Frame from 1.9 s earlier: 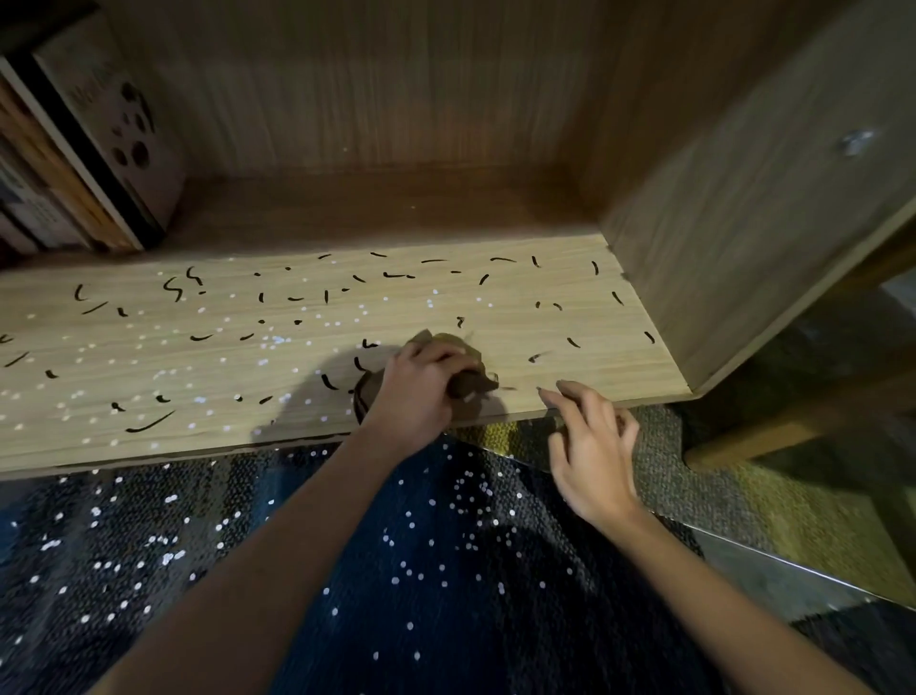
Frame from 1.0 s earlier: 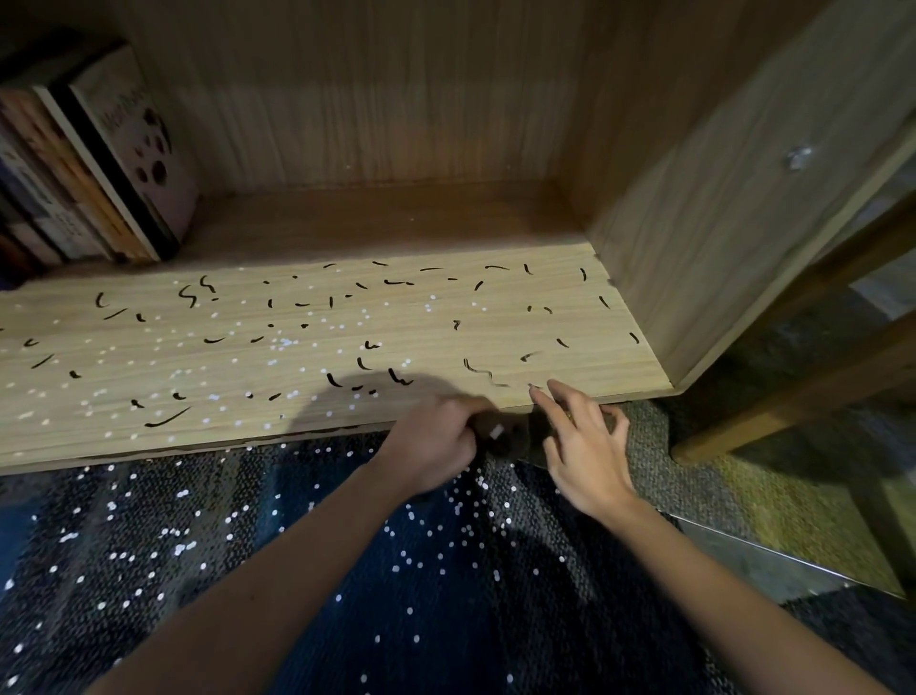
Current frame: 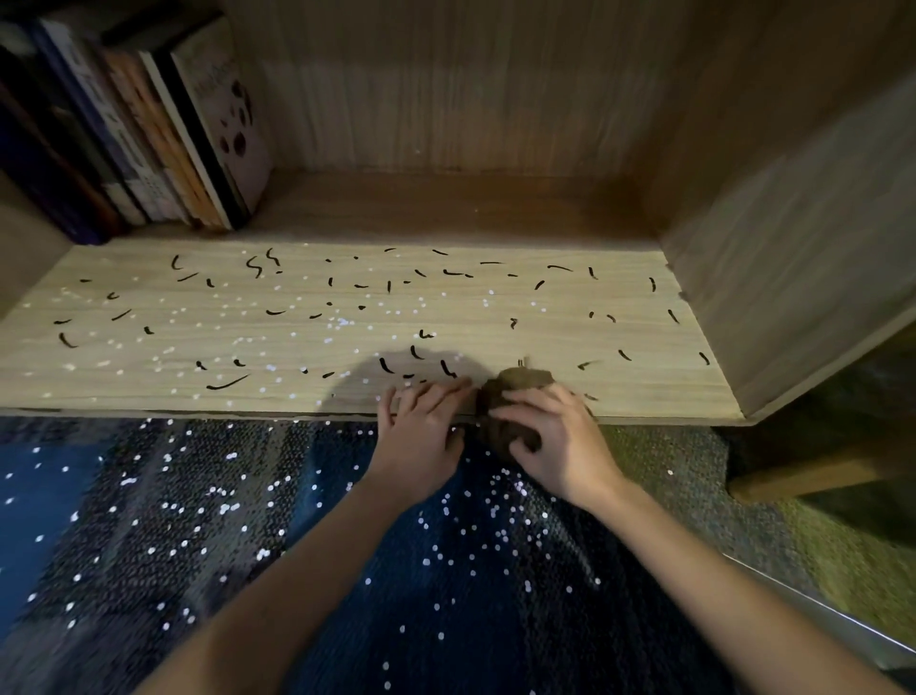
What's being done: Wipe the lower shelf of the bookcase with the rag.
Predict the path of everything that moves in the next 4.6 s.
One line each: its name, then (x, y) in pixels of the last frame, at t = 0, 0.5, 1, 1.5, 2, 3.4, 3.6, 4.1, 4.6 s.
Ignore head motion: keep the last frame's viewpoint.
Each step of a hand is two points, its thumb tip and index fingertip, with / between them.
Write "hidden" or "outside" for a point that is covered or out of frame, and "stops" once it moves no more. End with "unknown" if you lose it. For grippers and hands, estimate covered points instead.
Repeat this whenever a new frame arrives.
brown rag: (511, 406) (533, 385) (527, 387) (523, 348) (516, 307) (469, 441) (486, 428) (460, 403) (451, 370)
left hand: (461, 421)/(474, 371) (475, 395)/(484, 349) (475, 377)/(486, 334) (519, 364)/(482, 369) (462, 345)/(466, 313) (422, 438)/(424, 384) (405, 466)/(406, 397) (379, 436)/(392, 384) (349, 402)/(356, 346)
right hand: (511, 440)/(491, 405) (540, 409)/(522, 365) (550, 401)/(534, 346) (534, 332)/(511, 319) (531, 289)/(512, 272) (505, 447)/(471, 403) (518, 457)/(487, 396) (494, 418)/(470, 367) (466, 384)/(467, 350)

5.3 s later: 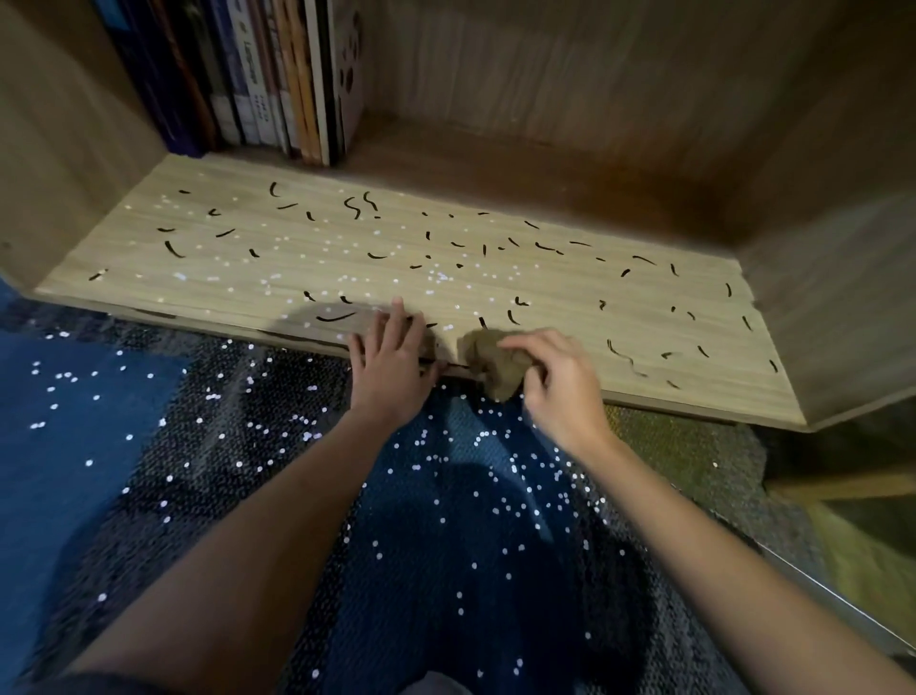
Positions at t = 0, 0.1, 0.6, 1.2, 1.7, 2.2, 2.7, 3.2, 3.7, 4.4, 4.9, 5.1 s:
brown rag: (495, 361) (501, 339) (481, 386) (478, 415) (487, 370) (509, 275) (490, 290) (473, 305) (497, 233) (462, 313) (418, 342) (446, 332)
left hand: (440, 355)/(417, 303) (435, 354)/(409, 303) (424, 352)/(407, 304) (423, 350)/(400, 311) (439, 343)/(426, 304) (452, 307)/(423, 280) (433, 291)/(433, 275) (420, 290)/(418, 263) (427, 252)/(414, 248) (406, 255)/(414, 254) (367, 352)/(367, 311) (363, 353)/(366, 313)
right hand: (535, 368)/(503, 336) (534, 355)/(505, 321) (499, 413)/(474, 391) (504, 434)/(473, 408) (521, 381)/(493, 345) (522, 295)/(513, 255) (504, 307)/(488, 273) (501, 296)/(466, 281) (527, 228)/(500, 210) (489, 306)/(451, 302) (435, 353)/(403, 346) (490, 338)/(447, 318)

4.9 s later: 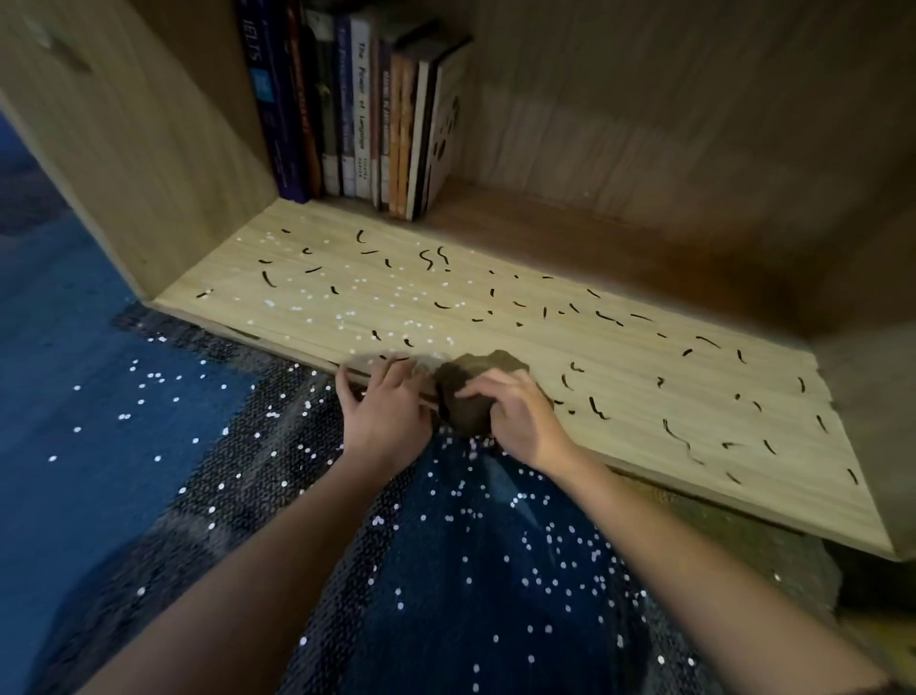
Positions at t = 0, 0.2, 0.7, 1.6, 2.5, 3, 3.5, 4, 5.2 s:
brown rag: (472, 391) (501, 385) (489, 430) (478, 364) (394, 359) (381, 413) (418, 424) (414, 410) (376, 344)
left hand: (423, 394)/(428, 355) (419, 394)/(427, 357) (428, 421)/(446, 369) (392, 400)/(409, 345) (357, 408)/(345, 329) (319, 387)/(337, 330) (322, 402)/(338, 326) (319, 388)/(340, 328) (333, 346)/(329, 326)
right hand: (487, 404)/(457, 393) (543, 398)/(503, 372) (527, 451)/(487, 419) (510, 375)/(480, 342) (419, 372)/(383, 355) (415, 414)/(380, 385) (466, 442)/(426, 393) (452, 440)/(418, 394) (401, 355)/(370, 336)

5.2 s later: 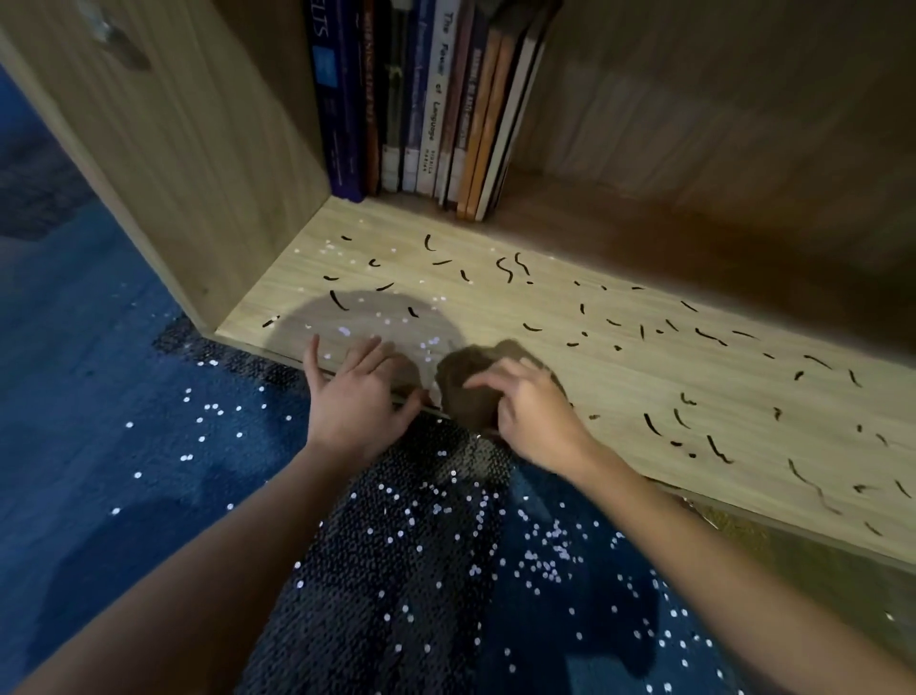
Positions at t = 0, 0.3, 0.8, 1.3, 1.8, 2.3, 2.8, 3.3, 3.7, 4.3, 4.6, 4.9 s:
brown rag: (475, 384) (489, 333) (484, 366) (452, 452) (444, 417) (459, 336) (489, 345) (455, 252) (466, 241) (466, 322) (433, 306) (440, 410)
left hand: (425, 386)/(414, 359) (416, 398)/(414, 388) (373, 409)/(381, 355) (396, 413)/(411, 412) (363, 419)/(386, 361) (373, 343)/(380, 327) (477, 304)/(466, 285) (450, 252)/(466, 241) (461, 237)/(482, 225) (458, 334)/(482, 342) (409, 319)/(451, 300) (422, 410)/(455, 407)
right hand: (505, 397)/(467, 374) (524, 344)/(494, 312) (519, 386)/(485, 350) (498, 479)/(454, 441) (486, 441)/(450, 397) (502, 339)/(473, 300) (552, 337)/(542, 309) (527, 315)/(506, 302) (533, 323)/(523, 312) (540, 312)/(525, 296) (521, 353)/(505, 335) (538, 413)/(519, 380)

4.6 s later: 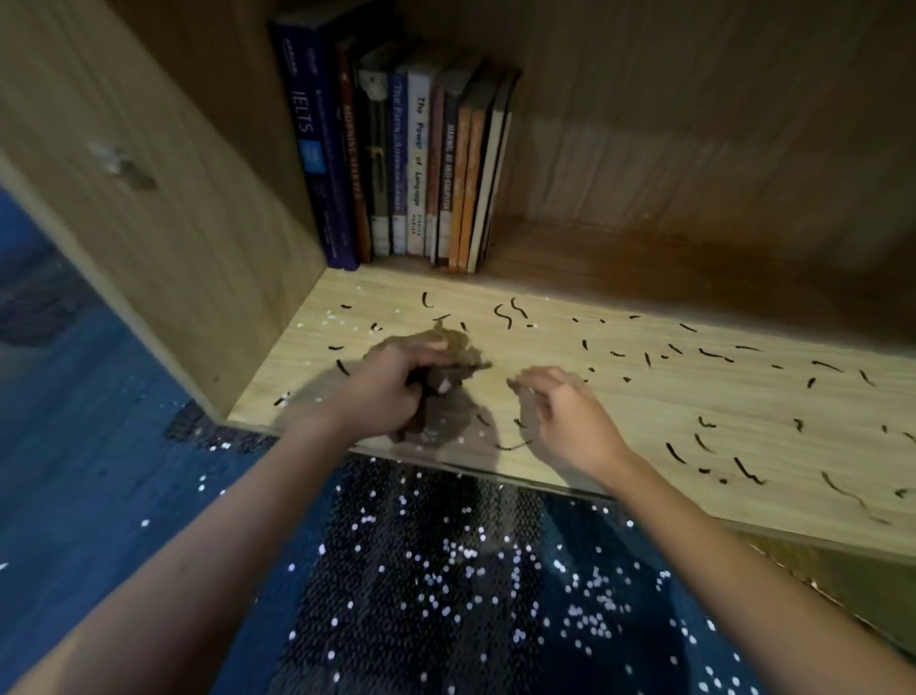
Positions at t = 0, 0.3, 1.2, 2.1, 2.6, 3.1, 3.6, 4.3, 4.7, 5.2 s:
brown rag: (441, 365) (460, 468) (498, 434) (555, 272) (548, 359) (522, 376) (488, 444) (454, 435) (460, 410) (420, 414)
left hand: (419, 381)/(458, 357) (443, 471)/(476, 463) (470, 437)/(496, 399) (528, 275)/(534, 261) (523, 357)/(554, 363) (501, 391)/(531, 376) (469, 457)/(513, 444) (433, 462)/(477, 451) (424, 414)/(478, 374) (364, 448)/(384, 406)
right hand: (533, 399)/(514, 382) (560, 458)/(535, 427) (565, 433)/(550, 397) (573, 343)/(604, 313) (574, 341)/(606, 308) (590, 430)/(589, 401) (565, 458)/(548, 430) (560, 472)/(537, 455) (554, 462)/(546, 404) (429, 413)/(432, 374)

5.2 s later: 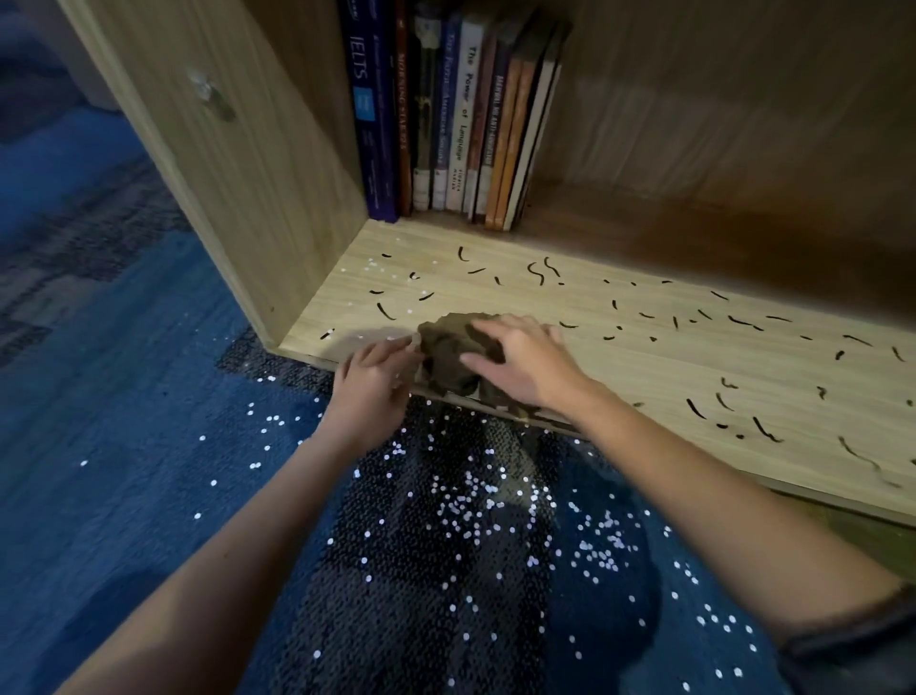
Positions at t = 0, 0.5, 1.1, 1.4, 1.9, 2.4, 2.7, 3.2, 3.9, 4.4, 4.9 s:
brown rag: (455, 354) (443, 369) (396, 334) (360, 324) (346, 361) (381, 360) (390, 357) (408, 295) (410, 235) (365, 331) (415, 381)
left hand: (402, 382)/(421, 346) (351, 382)/(354, 345) (333, 389)/(355, 346) (301, 378)/(318, 346) (295, 390)/(310, 349) (300, 380)/(311, 343) (332, 348)/(330, 312) (391, 361)/(345, 306) (393, 358)/(352, 303) (312, 362)/(326, 361) (325, 385)/(336, 343)
right hand: (464, 352)/(468, 318) (459, 379)/(434, 354) (424, 339)/(393, 318) (376, 316)/(355, 304) (381, 361)/(352, 349) (395, 373)/(371, 348) (418, 359)/(394, 334) (429, 307)/(407, 291) (430, 222)/(415, 222) (388, 327)/(364, 343) (428, 391)/(393, 385)

